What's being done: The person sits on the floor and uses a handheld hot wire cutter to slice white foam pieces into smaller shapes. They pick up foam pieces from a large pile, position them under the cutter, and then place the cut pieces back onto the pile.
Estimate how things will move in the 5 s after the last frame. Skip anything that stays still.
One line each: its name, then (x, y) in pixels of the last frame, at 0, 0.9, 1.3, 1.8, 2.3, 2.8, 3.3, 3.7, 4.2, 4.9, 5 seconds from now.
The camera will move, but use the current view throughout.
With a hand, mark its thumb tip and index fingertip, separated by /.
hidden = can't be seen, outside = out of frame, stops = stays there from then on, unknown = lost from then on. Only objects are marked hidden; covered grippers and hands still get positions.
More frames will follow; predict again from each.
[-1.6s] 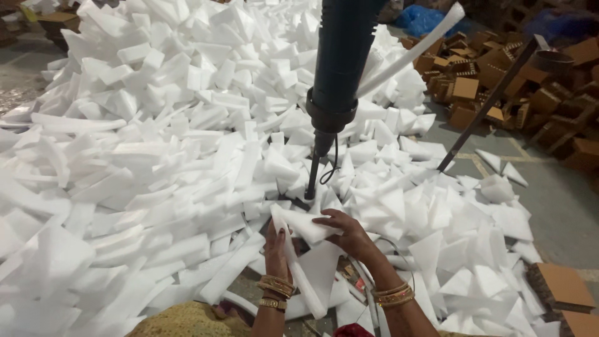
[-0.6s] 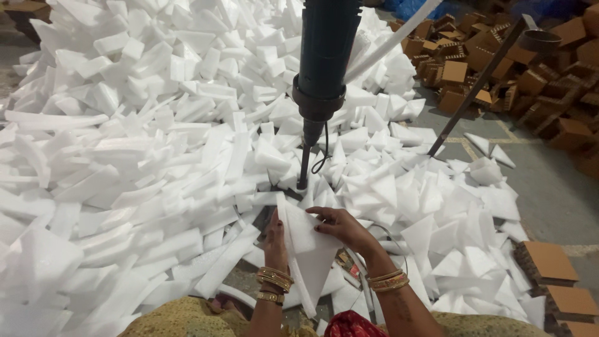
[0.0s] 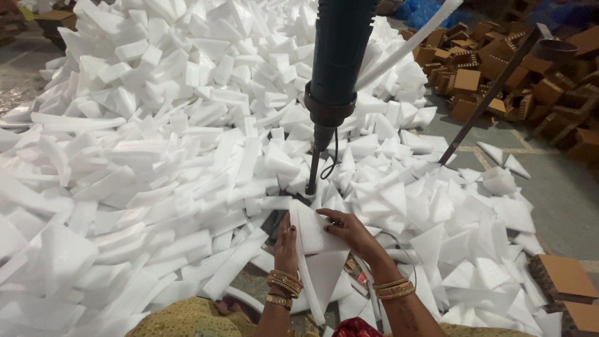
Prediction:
white foam strip with attached triangle: (314, 270) (337, 220) (321, 266) (320, 267) (302, 260) outside hidden hidden hidden hidden hidden
white foam triangle: (316, 231) (340, 180) (323, 227) (322, 229) (309, 219) outside hidden hidden hidden hidden hidden
long white foam strip: hidden (319, 295) (319, 295) (319, 295) (319, 295) (319, 295) (319, 295) (323, 295) (322, 290) (323, 265) (320, 259)
white foam triangle: hidden hidden hidden hidden hidden (358, 236) (358, 236) (358, 236) (358, 236) (348, 241) (347, 247)
left hand: (292, 228)/(289, 214) (313, 173)/(317, 160) (297, 222)/(297, 205) (295, 223)/(293, 207) (298, 243)/(289, 216) (36, 218)/(53, 205) (278, 235)/(274, 231) (307, 295)/(297, 276) (316, 309)/(314, 279) (321, 285)/(314, 258) (319, 277)/(311, 249)
right hand: (325, 230)/(317, 213) (350, 176)/(341, 160) (329, 219)/(320, 202) (327, 223)/(318, 205) (354, 208)/(346, 203) (383, 250)/(381, 252) (394, 276)/(404, 267) (385, 299)/(393, 292) (367, 298)/(373, 288) (355, 254)/(362, 235) (354, 259)/(360, 242)

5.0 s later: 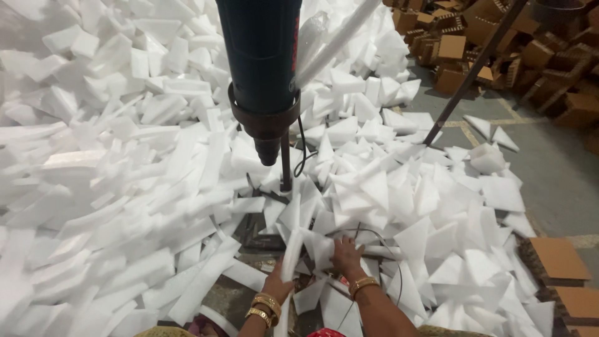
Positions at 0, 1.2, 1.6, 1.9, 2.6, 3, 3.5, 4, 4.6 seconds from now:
long white foam strip: (289, 267) (246, 283) (255, 283) (259, 277) (268, 219) (269, 275) (259, 287) (231, 270) (233, 279)
white foam triangle: (320, 249) (260, 251) (268, 251) (271, 248) (277, 184) (276, 244) (267, 255) (257, 272) (256, 292)
left hand: (291, 285)/(282, 254) (243, 247)/(231, 215) (252, 246)/(243, 214) (254, 242)/(249, 213) (250, 167)/(266, 155) (253, 233)/(255, 211) (244, 245)/(243, 223) (224, 250)/(220, 236) (230, 256)/(220, 246)
right hand: (330, 259)/(336, 239) (285, 246)/(272, 213) (287, 245)/(277, 213) (288, 244)/(279, 212) (291, 184)/(285, 156) (289, 240)/(277, 211) (284, 252)/(275, 222) (289, 254)/(281, 238) (297, 292)/(303, 287)

